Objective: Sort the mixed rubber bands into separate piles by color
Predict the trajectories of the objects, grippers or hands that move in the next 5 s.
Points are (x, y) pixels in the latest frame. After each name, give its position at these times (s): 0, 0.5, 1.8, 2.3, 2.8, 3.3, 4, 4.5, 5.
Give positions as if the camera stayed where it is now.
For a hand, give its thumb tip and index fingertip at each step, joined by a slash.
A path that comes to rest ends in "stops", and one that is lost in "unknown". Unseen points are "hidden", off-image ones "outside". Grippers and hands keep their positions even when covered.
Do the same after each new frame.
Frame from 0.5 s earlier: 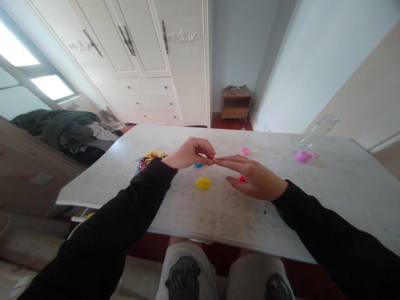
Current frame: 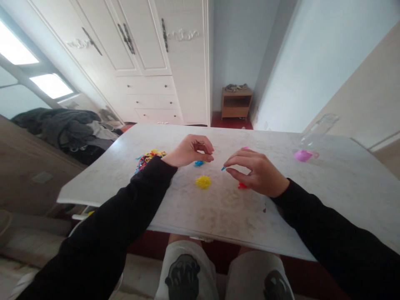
blue rubber band: (223, 168) (228, 170) (218, 161) (216, 157) (197, 139) hidden hidden hidden hidden
left hand: (216, 162)/(209, 153) (215, 162)/(209, 152) (218, 168)/(216, 165) (217, 161)/(212, 158) (196, 139)/(195, 140) (189, 137)/(188, 137) (171, 156)/(174, 150) (168, 155)/(171, 149) (165, 149)/(170, 144)
right hand: (228, 169)/(224, 170) (232, 168)/(229, 173) (231, 170)/(218, 163) (230, 172)/(215, 160) (231, 170)/(218, 162) (231, 172)/(219, 163) (230, 172)/(221, 169) (230, 173)/(221, 172) (230, 174)/(222, 174)

